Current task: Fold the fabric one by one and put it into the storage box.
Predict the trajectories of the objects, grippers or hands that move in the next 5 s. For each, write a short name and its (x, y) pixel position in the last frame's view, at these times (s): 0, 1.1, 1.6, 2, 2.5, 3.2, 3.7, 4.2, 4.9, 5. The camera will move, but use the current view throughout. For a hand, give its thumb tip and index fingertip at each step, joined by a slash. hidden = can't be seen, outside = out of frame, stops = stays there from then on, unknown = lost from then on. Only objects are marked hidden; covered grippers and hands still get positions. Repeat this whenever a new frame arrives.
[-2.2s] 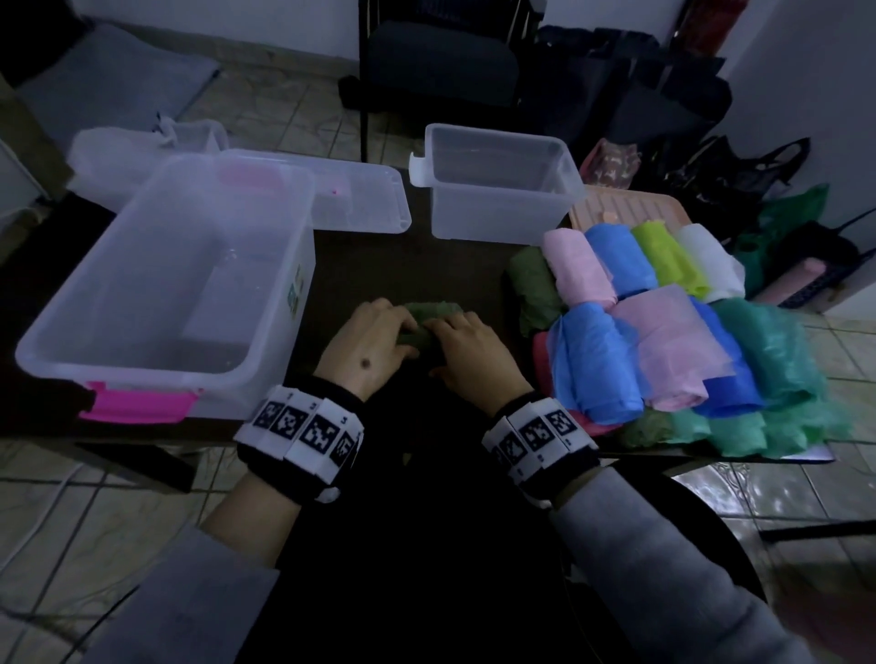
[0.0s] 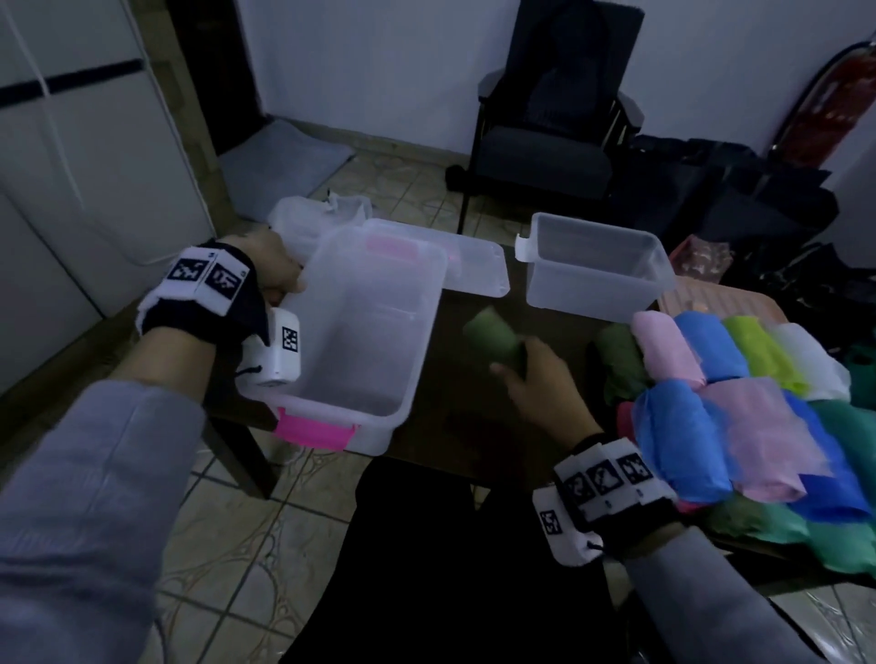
large clear storage box with pink latches: (353, 333) (438, 332) (431, 329) (428, 327) (428, 324) (426, 327) (386, 332) (362, 322) stops
dark green fabric roll: (498, 342) (400, 372) (398, 404) (394, 411) (394, 413) (404, 403) hidden hidden (352, 385) (352, 385)
light blue fabric roll: (682, 441) (682, 441) (682, 441) (682, 441) (682, 441) (682, 441) (682, 441) (682, 441) (665, 426) (650, 419)
left hand: (297, 288)/(293, 285) (357, 304)/(365, 280) (345, 312)/(351, 284) (345, 306)/(351, 279) (348, 297)/(346, 271) (349, 343)/(356, 335) (293, 322)/(300, 301) (480, 309)/(484, 271) (505, 417)/(483, 379) (504, 416)/(484, 379)
right hand: (492, 362)/(507, 337) (400, 390)/(412, 367) (395, 413)/(400, 387) (394, 418)/(392, 396) (395, 417)/(394, 395) (498, 314)/(472, 315) (447, 305)/(432, 320) (538, 354)/(544, 341) (642, 410)/(700, 394) (644, 398)/(692, 382)

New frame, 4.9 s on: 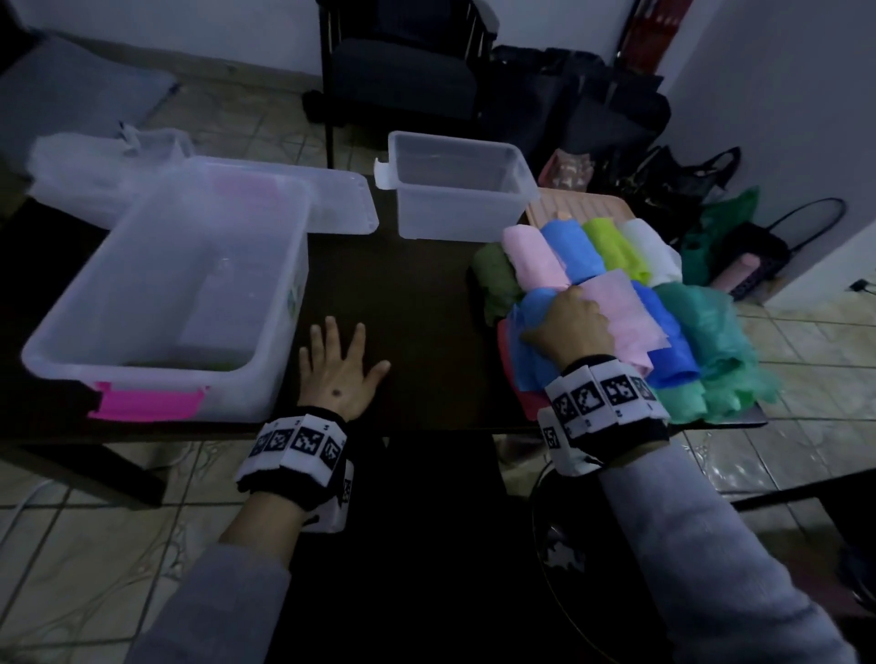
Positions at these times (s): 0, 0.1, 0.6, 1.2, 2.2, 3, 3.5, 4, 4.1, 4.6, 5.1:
light blue fabric roll: (539, 335) (524, 332) (427, 331) (435, 336) (426, 323) (409, 333) (406, 341) (406, 337) (407, 337) (407, 324) (407, 319)
left hand: (388, 360)/(361, 325) (387, 360)/(362, 326) (383, 360)/(358, 325) (408, 329)/(403, 333) (424, 314)/(412, 296) (433, 336)/(428, 303) (427, 335)/(427, 301) (426, 326)/(426, 289) (425, 320)/(424, 284) (404, 313)/(407, 320) (403, 388)/(416, 342)
right hand: (517, 324)/(566, 298) (516, 312)/(556, 288) (432, 315)/(456, 319) (459, 345)/(429, 322) (431, 399)/(409, 358) (420, 409)/(399, 367) (406, 419)/(389, 377) (415, 415)/(410, 361) (411, 407)/(411, 363) (407, 371)/(417, 347) (415, 364)/(419, 348)

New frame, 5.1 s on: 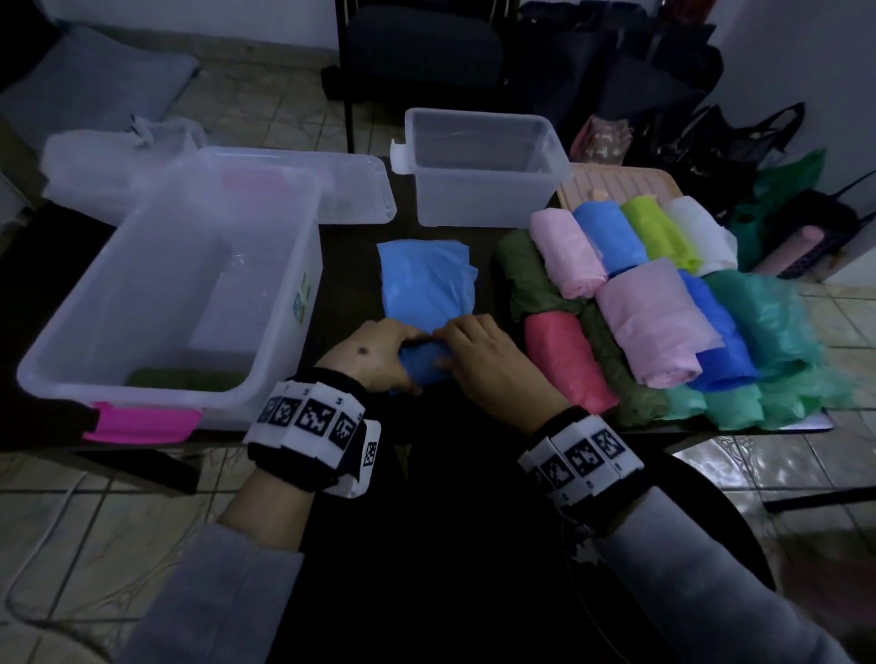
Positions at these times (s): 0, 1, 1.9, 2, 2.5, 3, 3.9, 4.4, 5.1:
light blue fabric roll: (426, 318) (432, 352) (430, 354) (430, 355) (437, 336) (441, 321) (431, 328) (425, 332) (417, 346)
left hand: (422, 392)/(436, 342) (450, 308)/(480, 291) (451, 316)/(449, 306) (443, 316)/(453, 301) (431, 304)/(428, 308) (416, 352)/(433, 321) (417, 366)/(412, 323) (404, 357)/(414, 319) (406, 362)/(416, 324)
right hand: (434, 367)/(439, 348) (444, 410)/(446, 365) (447, 424)/(448, 375) (449, 422)/(447, 371) (432, 397)/(443, 351) (429, 369)/(444, 347) (433, 374)/(424, 326) (424, 369)/(424, 308) (408, 380)/(416, 333)

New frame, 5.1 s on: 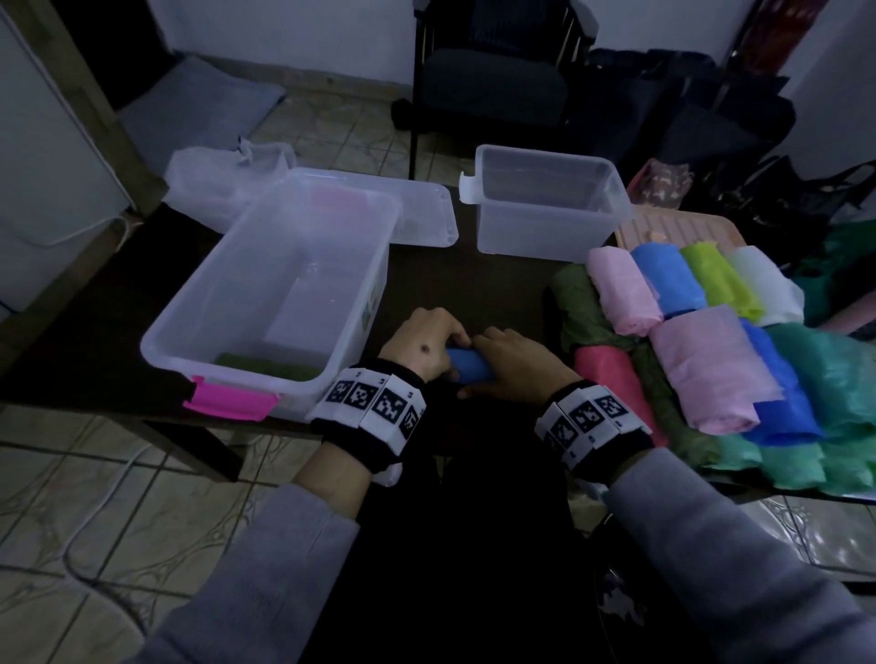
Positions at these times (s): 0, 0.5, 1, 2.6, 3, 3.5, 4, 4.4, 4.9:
large clear storage box with pink latches: (281, 292) (292, 289) (301, 286) (315, 283) (324, 283) (313, 288) (304, 287) stops
dark green fabric roll: (267, 367) (267, 367) (257, 387) (277, 395) (316, 388) (308, 364) hidden hidden hidden
light blue fabric roll: (469, 364) (459, 362) (461, 244) (298, 337) (330, 336) (322, 336) (311, 334) stops
red fabric roll: (616, 383) (616, 383) (616, 383) (616, 383) (616, 383) (616, 383) (616, 383) (602, 384) (506, 379)
right hand: (458, 395)/(468, 353) (455, 387)/(466, 350) (435, 263)/(467, 239) (297, 276)/(252, 235) (413, 265)/(396, 257) (387, 257)/(370, 261) (410, 272)/(408, 264) (581, 374)/(631, 364) (504, 390)/(526, 355)

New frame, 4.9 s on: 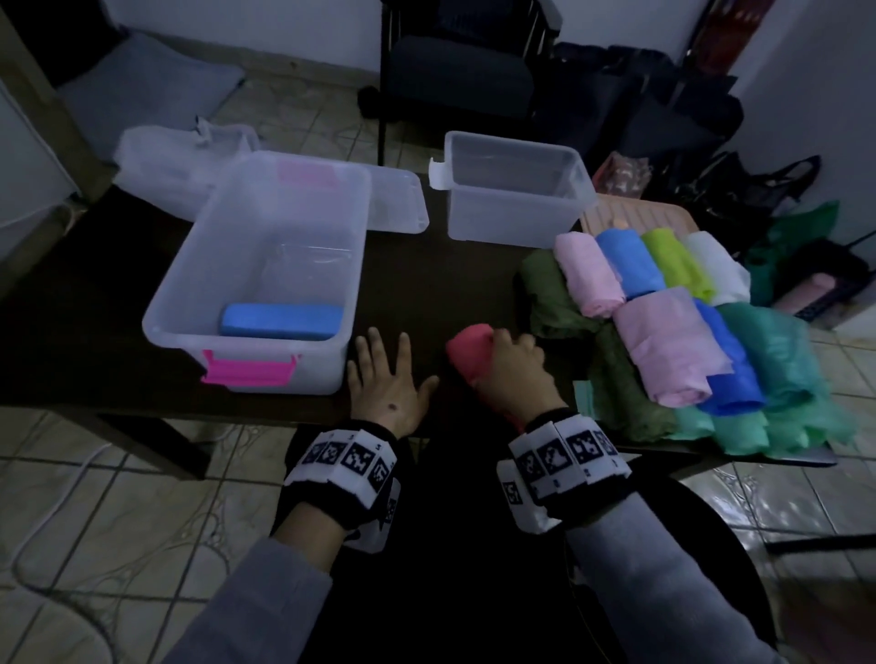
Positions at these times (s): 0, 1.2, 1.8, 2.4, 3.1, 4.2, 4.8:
red fabric roll: (479, 359) (459, 338) (479, 361) (495, 296) (488, 331) (476, 334) (474, 324)
left hand: (435, 375)/(403, 335) (418, 316)/(418, 331) (463, 345)/(451, 341) (483, 259)/(456, 241) (469, 283)/(459, 265) (475, 337)/(468, 289) (448, 381)/(453, 349)
right hand: (477, 372)/(498, 337) (454, 379)/(444, 315) (471, 422)/(463, 349) (473, 388)/(461, 349) (470, 413)/(453, 367) (459, 417)/(446, 372) (459, 383)/(460, 369)

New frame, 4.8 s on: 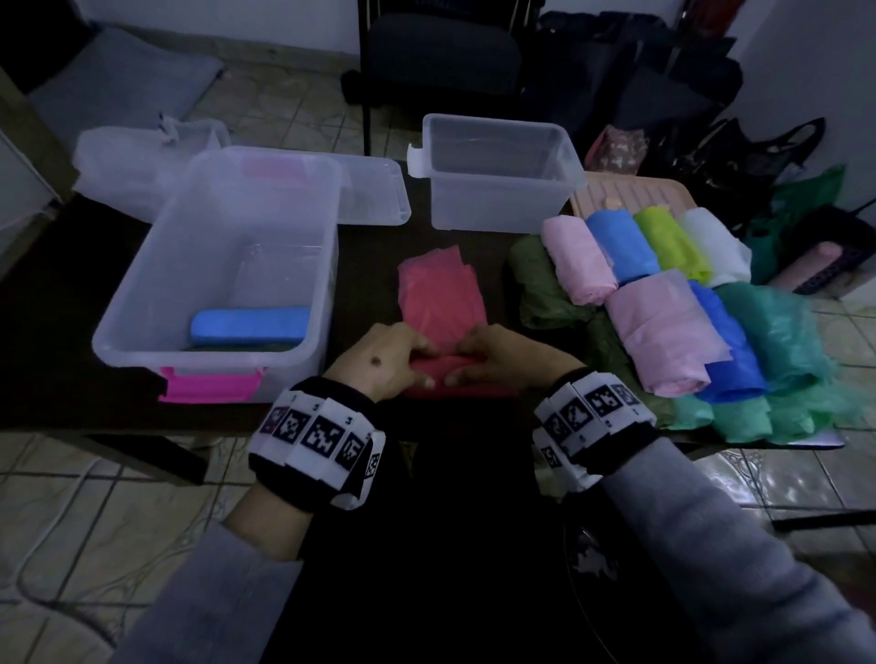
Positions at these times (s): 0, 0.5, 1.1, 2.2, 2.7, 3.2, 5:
large clear storage box with pink latches: (230, 274) (230, 274) (230, 274) (230, 274) (230, 274) (230, 274) (252, 263)
dark green fabric roll: (246, 348) hidden hidden hidden hidden hidden (245, 367)
light blue fabric roll: (249, 324) (249, 324) (249, 324) (249, 324) (249, 324) (249, 324) (269, 324)
red fabric roll: (443, 329) (443, 320) (444, 316) (447, 319) (446, 331) (446, 360) (430, 239)
left hand: (432, 382)/(437, 347) (433, 363)/(436, 339) (433, 365)/(437, 346) (433, 333)/(437, 333) (420, 350)/(443, 325) (428, 353)/(437, 340) (188, 192)/(185, 203)
right hand: (444, 383)/(446, 368) (457, 391)/(447, 337) (448, 382)/(451, 346) (444, 369)/(449, 326) (443, 376)/(455, 340) (444, 382)/(450, 352) (432, 213)/(429, 228)

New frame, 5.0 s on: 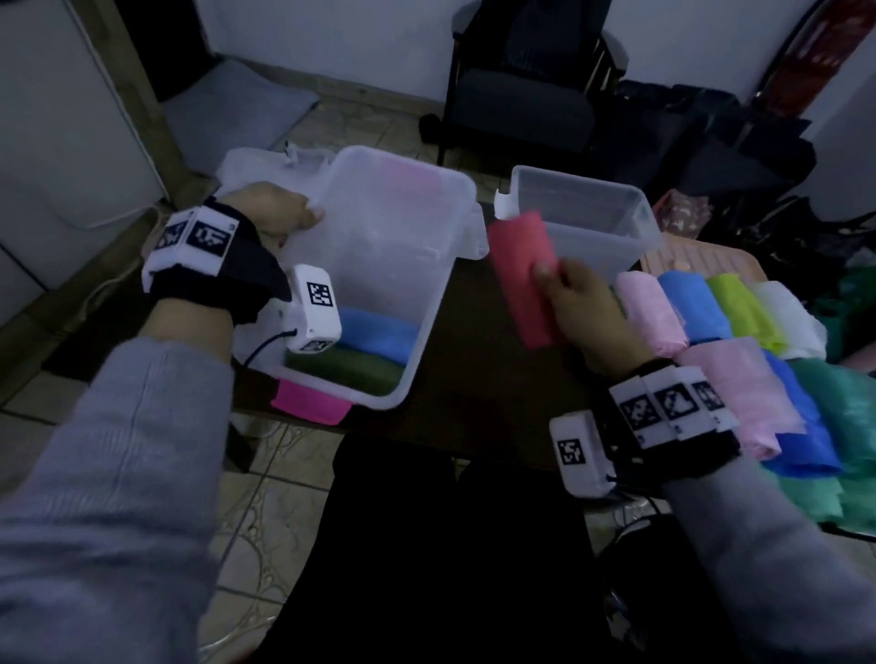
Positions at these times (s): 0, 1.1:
dark green fabric roll: (348, 367) (367, 381)
red fabric roll: (526, 278) (368, 286)
left hand: (323, 212)/(314, 220) (302, 230)/(315, 208)
right hand: (534, 256)/(525, 268) (369, 273)/(367, 253)

